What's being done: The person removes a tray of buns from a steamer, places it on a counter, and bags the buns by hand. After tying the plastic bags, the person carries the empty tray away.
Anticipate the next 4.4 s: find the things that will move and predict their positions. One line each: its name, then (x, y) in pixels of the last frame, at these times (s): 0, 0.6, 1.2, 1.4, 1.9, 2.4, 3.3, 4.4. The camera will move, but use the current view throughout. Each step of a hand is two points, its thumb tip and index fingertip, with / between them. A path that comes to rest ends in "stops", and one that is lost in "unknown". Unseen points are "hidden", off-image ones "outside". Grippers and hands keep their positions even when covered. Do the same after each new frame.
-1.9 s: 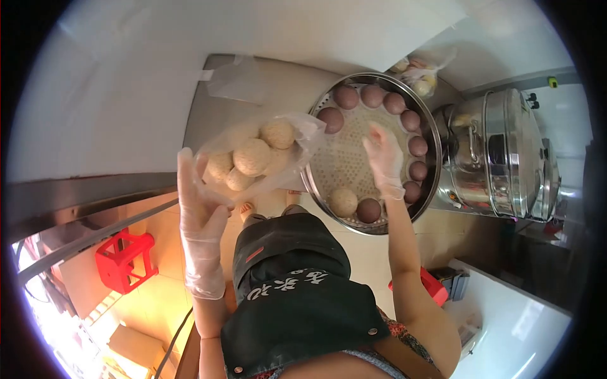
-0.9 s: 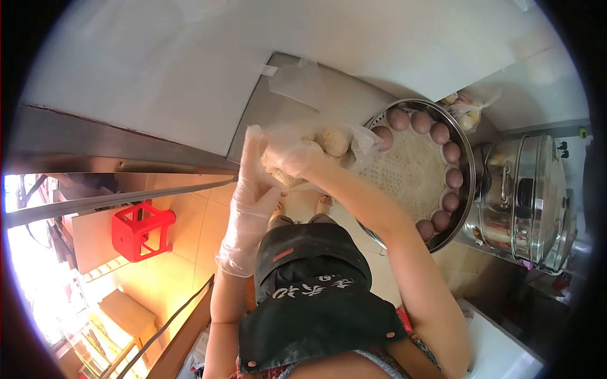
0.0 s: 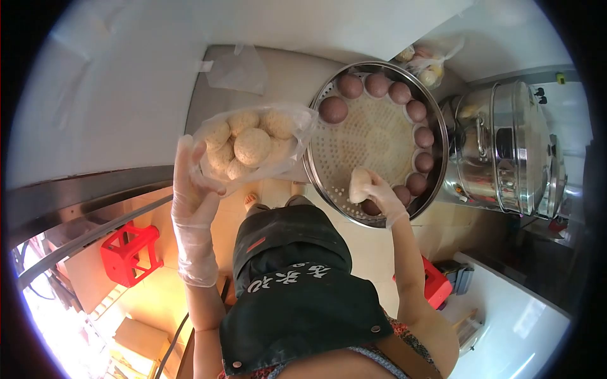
clear plastic bag of beige buns: (249, 145) (235, 148) (237, 144) (225, 147) (230, 157) (220, 166) (227, 169) (225, 176)
left hand: (213, 199)/(185, 141) (207, 210)/(172, 155) (246, 148)/(224, 109) (294, 118)/(274, 88) (199, 118)/(187, 86) (236, 113)/(247, 98) (225, 141)/(229, 128) (229, 139)/(238, 134)
right hand: (362, 185)/(358, 170) (223, 172)/(209, 158) (293, 93)/(289, 84) (285, 95)/(276, 81) (234, 138)/(219, 121) (232, 139)/(229, 142) (244, 144)/(237, 138) (242, 150)/(237, 145)

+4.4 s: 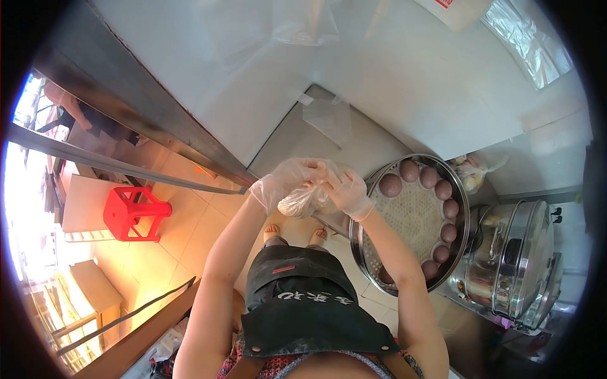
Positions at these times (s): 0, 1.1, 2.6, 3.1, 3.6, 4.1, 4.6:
clear plastic bag of beige buns: (303, 198) (305, 192) (315, 184) (311, 188) (318, 174) (318, 177) (327, 168)
left hand: (323, 172)/(328, 172) (314, 156)/(320, 151) (322, 179)/(322, 175) (318, 176)/(321, 175) (317, 179)/(318, 162) (320, 171)/(323, 168) (318, 168)/(316, 166)
right hand: (327, 185)/(326, 179) (327, 174)/(321, 177) (334, 158)/(334, 150) (325, 174)/(322, 172) (322, 180)/(322, 176) (333, 191)/(331, 187) (345, 181)/(342, 179)

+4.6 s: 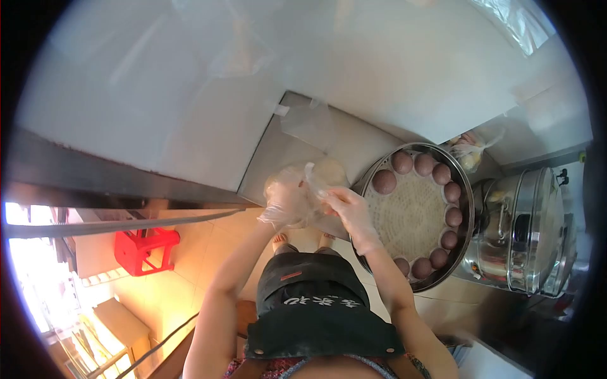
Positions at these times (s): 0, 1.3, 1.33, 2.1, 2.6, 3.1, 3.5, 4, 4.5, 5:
clear plastic bag of beige buns: (307, 188) (327, 117) (327, 117) (312, 128) stops
clear plastic bag: hidden hidden hidden (206, 20) (240, 16) outside (271, 169) (294, 249) (284, 259) (295, 257)
left hand: (303, 184)/(300, 183) (326, 107)/(323, 102) (326, 109)/(324, 102) (250, 179)/(248, 150) (215, 117)/(229, 120) (264, 136)/(262, 121) (285, 177)/(272, 150) (250, 250)/(259, 244) (279, 255)/(275, 249) (295, 251)/(291, 242)
right hand: (329, 195)/(327, 194) (347, 222)/(344, 212) (346, 221)/(343, 210) (262, 44)/(259, 48) (354, 42)/(352, 30) (201, 44)/(210, 27) (286, 256)/(281, 237) (303, 216)/(303, 215) (293, 251)/(289, 250) (310, 251)/(312, 241)

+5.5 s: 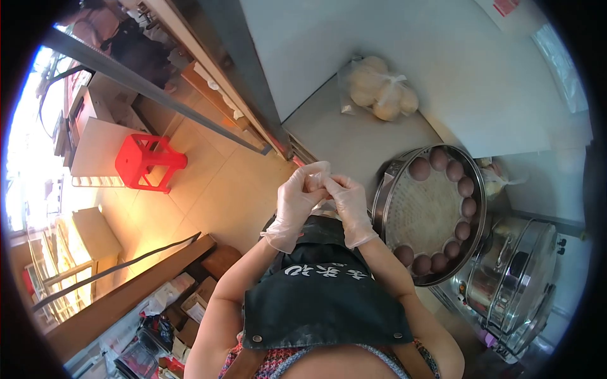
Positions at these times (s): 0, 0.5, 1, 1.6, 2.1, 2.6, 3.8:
clear plastic bag: (320, 185) (305, 179) (314, 179) (314, 183) (305, 166) (312, 193) (339, 165)
left hand: (328, 191)/(322, 169) (309, 185)/(304, 170) (312, 176)/(309, 161) (311, 176)/(306, 165) (225, 187)/(222, 174) (294, 170)/(291, 146) (286, 153)/(286, 144)
right hand: (324, 179)/(321, 180) (314, 177)/(312, 181) (318, 180)/(316, 184) (332, 179)/(326, 179) (376, 149)/(377, 143) (331, 177)/(333, 159) (394, 173)/(394, 170)

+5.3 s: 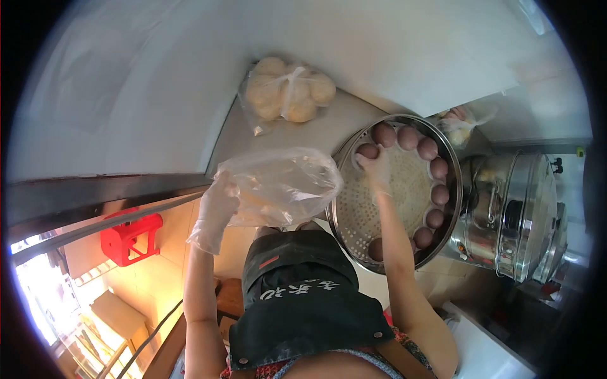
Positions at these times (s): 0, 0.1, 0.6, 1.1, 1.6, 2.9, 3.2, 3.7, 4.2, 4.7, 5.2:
clear plastic bag: (282, 187) (280, 188) (269, 190) (281, 179) (273, 185) (280, 186) (273, 189) (254, 190) (272, 186) (267, 188) (259, 189)
round purple bun: (368, 153) (372, 152) (291, 173) (295, 165) stops
round purple bun: (383, 135) (383, 135) (383, 135) (382, 132) (306, 177) (270, 175) stops
round purple bun: (408, 137) (408, 137) (408, 137) (408, 137) (408, 137) (384, 153) (244, 183) stops
round purple bun: (427, 149) (427, 149) (427, 149) (427, 149) (427, 149) (427, 149) (427, 149) (427, 149) (427, 147) (396, 171) (342, 161)
left hand: (234, 199)/(228, 172) (235, 200)/(229, 172) (234, 207)/(228, 181) (241, 198)/(233, 170) (244, 195)/(237, 171) (232, 200)/(228, 173) (226, 203)/(222, 174) (213, 196)/(207, 167) (211, 196)/(206, 166) (211, 199)/(205, 170) (229, 204)/(217, 168)
right hand: (358, 157)/(380, 142) (362, 157)/(384, 140) (290, 175)/(288, 160) (373, 139)/(396, 123) (302, 200)/(295, 156) (388, 163)/(382, 139) (240, 198)/(238, 166) (272, 193)/(272, 161) (421, 150)/(446, 147) (397, 182)/(387, 155) (260, 159)/(275, 155)

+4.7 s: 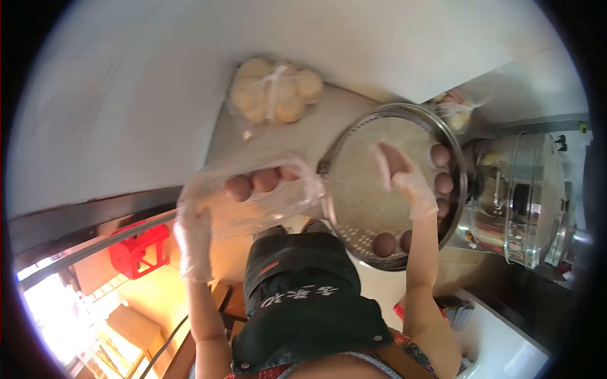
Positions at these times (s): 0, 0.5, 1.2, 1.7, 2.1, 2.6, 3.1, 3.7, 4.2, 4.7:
clear plastic bag: (258, 194) (247, 197) (270, 178) (248, 181) (259, 178) (262, 179) (240, 188) (273, 181) (257, 187) (249, 191)
round purple bun: (391, 164) (331, 159) (266, 156) stops
round purple bun: (439, 154) (439, 154) (439, 151) (246, 191) (240, 172) stops
round purple bun: (384, 244) (384, 244) (384, 244) (384, 244) (384, 244) (383, 234) (275, 183) (279, 187) stops
round purple bun: (407, 241) (407, 241) (407, 241) (407, 241) (407, 241) (407, 241) (407, 241) (412, 239) (344, 214) (233, 205)
left hand: (203, 210)/(194, 182) (220, 214)/(203, 179) (225, 203)/(214, 165) (208, 198)/(202, 160) (210, 203)/(200, 171) (204, 214)/(192, 190) (207, 230)/(183, 178) (212, 217)/(196, 165) (220, 231)/(199, 175) (218, 238)/(196, 181)
right hand: (391, 177)/(380, 148) (249, 164)/(265, 159) (437, 145)/(450, 155) (246, 199)/(245, 170) (312, 181)/(319, 180) (379, 228)/(396, 226) (271, 185)/(294, 168) (405, 234)/(421, 239) (361, 211)/(348, 190) (278, 209)/(272, 200)

